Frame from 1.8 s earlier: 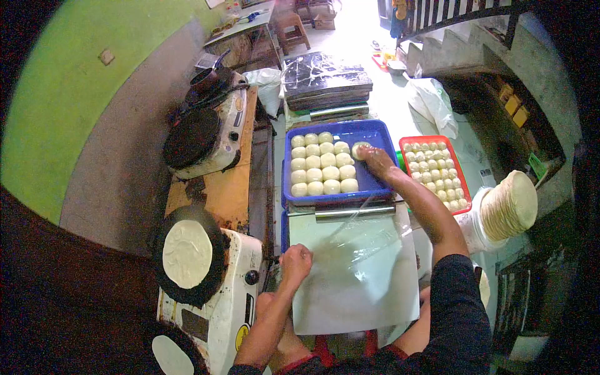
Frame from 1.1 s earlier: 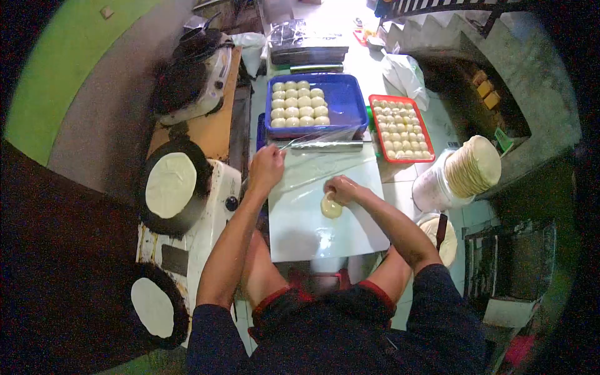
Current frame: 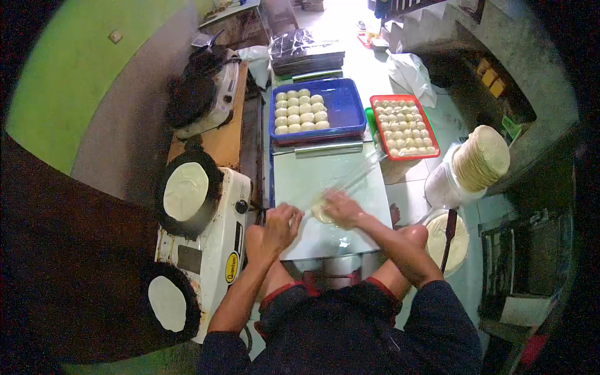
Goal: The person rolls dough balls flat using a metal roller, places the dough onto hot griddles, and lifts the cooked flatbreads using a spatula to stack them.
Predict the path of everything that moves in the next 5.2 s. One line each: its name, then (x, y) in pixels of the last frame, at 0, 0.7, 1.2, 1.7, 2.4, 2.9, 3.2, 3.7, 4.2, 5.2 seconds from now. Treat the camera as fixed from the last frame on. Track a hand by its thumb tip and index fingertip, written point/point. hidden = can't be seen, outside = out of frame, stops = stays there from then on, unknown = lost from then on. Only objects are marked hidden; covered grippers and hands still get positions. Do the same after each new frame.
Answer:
metal rolling pin: (328, 150) (324, 206) (324, 194) (326, 195) (328, 192) (332, 193) (329, 191) (336, 199) (325, 158) (321, 149)
long dark spatula: (448, 241) (448, 241) (448, 241) (448, 241) (448, 241) (448, 241) (448, 241) (448, 241) (448, 241) (308, 186)
clear plastic sheet: (337, 187) (328, 203) stops
left hand: (300, 215)/(299, 216) (316, 252)/(317, 250) (315, 254)/(317, 251) (312, 255)/(316, 251) (316, 258)/(317, 250) (315, 258)/(317, 250) (315, 258)/(317, 251) (315, 258)/(317, 251) (329, 219)/(327, 201) (303, 218)/(289, 198)
right hand: (325, 209)/(326, 194) (312, 217)/(302, 203) (311, 203)/(304, 189) (316, 202)/(312, 185) (318, 192)/(319, 169) (319, 201)/(320, 188) (320, 185)/(325, 167) (325, 210)/(320, 199) (315, 163)/(312, 142) (336, 219)/(325, 207)

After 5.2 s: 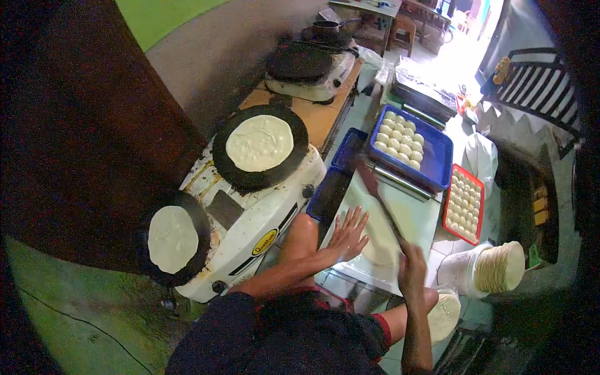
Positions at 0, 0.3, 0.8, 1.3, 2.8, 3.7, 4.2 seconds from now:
long dark spatula: (387, 212) (325, 170) (318, 150) (261, 147) (462, 337) (434, 334) (452, 324)
thin round flatbread: (260, 142) (260, 142) (260, 142) (249, 143) (453, 318) (440, 315) (440, 315)
left hand: (367, 237)/(365, 213) (324, 233)/(320, 215) (300, 245)/(301, 234) (306, 228)/(309, 216) (431, 305)/(424, 309) (434, 334)/(445, 325) (366, 260)/(374, 251)
right hand: (404, 256)/(403, 242) (363, 185)/(357, 176) (357, 163)/(351, 157) (291, 158)/(281, 148) (440, 358)/(447, 351) (411, 349)/(407, 350) (420, 328)/(424, 324)

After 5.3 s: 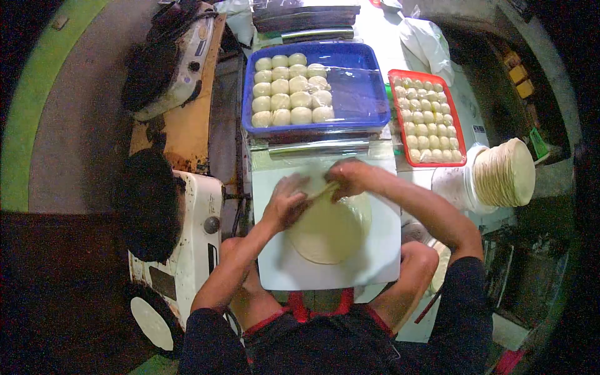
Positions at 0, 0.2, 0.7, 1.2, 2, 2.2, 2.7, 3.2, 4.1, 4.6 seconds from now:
clear plastic sheet: (323, 108) (323, 108) (323, 108) (323, 108) (323, 108) (323, 108) (323, 108) (314, 146) (321, 197) (320, 149)
piece of pale dough: (327, 225) (328, 226) (308, 279) (90, 196) (145, 203) stops
piece of pale dough: (297, 60) (297, 60) (297, 60) (297, 60) (297, 60) (297, 60) (297, 60) (297, 60) (322, 47) (336, 196)
left hand: (307, 201)/(306, 193) (307, 201)/(304, 205) (281, 277)/(289, 285) (76, 219)/(85, 219) (145, 223)/(133, 210) (139, 243)/(133, 235) (142, 218)/(136, 202) (240, 183)/(252, 197) (304, 199)/(305, 184) (276, 148)/(277, 144)
right hand: (335, 197)/(334, 184) (338, 204)/(333, 202) (302, 278)/(277, 247) (94, 192)/(89, 175) (144, 219)/(139, 198) (154, 251)/(158, 232) (214, 237)/(219, 226) (390, 106)/(380, 111) (313, 42)/(325, 37) (338, 201)/(328, 187)

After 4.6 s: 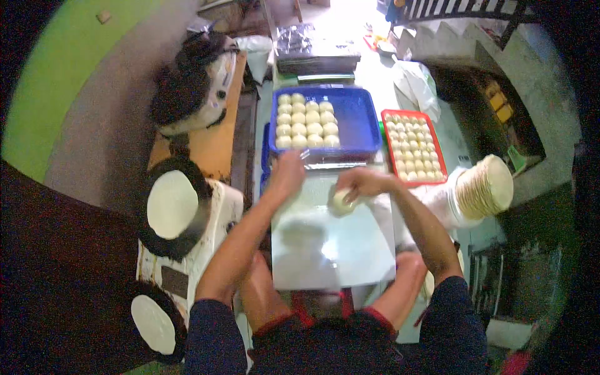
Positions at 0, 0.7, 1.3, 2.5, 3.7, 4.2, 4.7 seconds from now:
metal rolling pin: (328, 166) (328, 166) (323, 168) (327, 222) (338, 219) (344, 218) (334, 189)
clear plastic sheet: (328, 169) (340, 183) (331, 227) (330, 227) (330, 225) (334, 226) (324, 220)
piece of pale dough: (343, 200) (329, 231) stops
left hand: (299, 161)/(300, 158) (314, 190)/(312, 189) (316, 279)/(318, 273) (320, 287)/(326, 281) (320, 289)/(323, 280) (321, 287)/(325, 280) (335, 263)/(334, 249)
right hand: (345, 202)/(337, 192) (315, 241)/(326, 216) (351, 183)/(345, 162) (318, 229)/(318, 213) (324, 230)/(314, 211) (341, 230)/(332, 209) (324, 199)/(323, 180)

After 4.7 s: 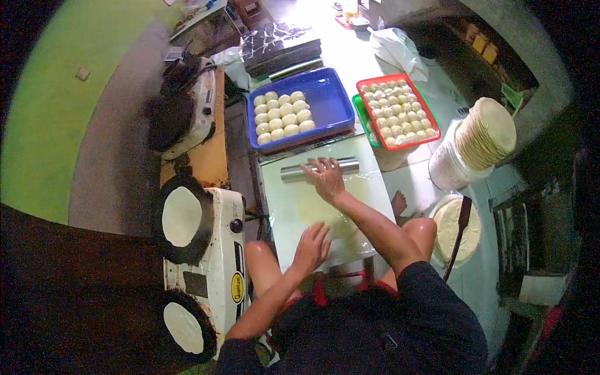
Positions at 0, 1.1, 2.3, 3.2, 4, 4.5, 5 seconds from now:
metal rolling pin: (320, 170) (314, 151) stops
long dark spatula: (457, 238) (407, 215) (168, 336) (178, 313) (186, 297) (478, 252) (465, 250)
thin round flatbread: (183, 327) (183, 327) (171, 337) (184, 323) (182, 292) (478, 226) (459, 229)
left hand: (330, 240)/(327, 227) (269, 256)/(254, 241) (244, 330)/(241, 321) (185, 335)/(172, 315) (130, 311)/(129, 305) (440, 226)/(443, 229) (444, 240)/(438, 242)
right hand: (310, 181)/(302, 163) (423, 255)/(426, 243) (179, 323)/(175, 323) (208, 295)/(200, 295) (226, 299)/(209, 289) (474, 276)/(479, 263) (460, 276)/(465, 267)

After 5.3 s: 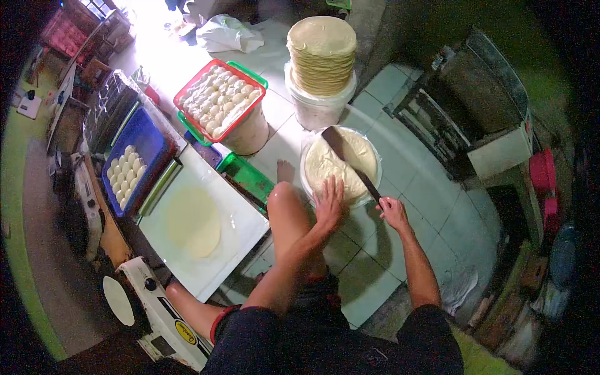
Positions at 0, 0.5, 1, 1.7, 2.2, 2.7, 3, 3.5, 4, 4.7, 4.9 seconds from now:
long dark spatula: (361, 174) (343, 176) (329, 170) (271, 210) stops
clear plastic sheet: (199, 223) (199, 223) (202, 220) (135, 168) stops
piece of pale dough: (193, 221) (193, 221) (193, 221) (196, 224) (200, 221) (194, 259) (169, 360) outside stops
left hand: (338, 205)/(337, 180) (254, 213)/(246, 196) (190, 250)/(185, 246) (144, 225)/(136, 217) (172, 230)/(174, 230) (192, 272)/(204, 268) (170, 368)/(176, 363) outside outside outside (128, 291)/(122, 284)
right hand: (379, 202)/(379, 202) (357, 204)/(358, 209) (352, 195)/(362, 191) (165, 215)/(166, 214) (185, 212)/(186, 210) (165, 269)/(156, 270) (152, 361)/(146, 362) (188, 369)/outside outside (166, 353)/(169, 347) (161, 294)/(165, 288)

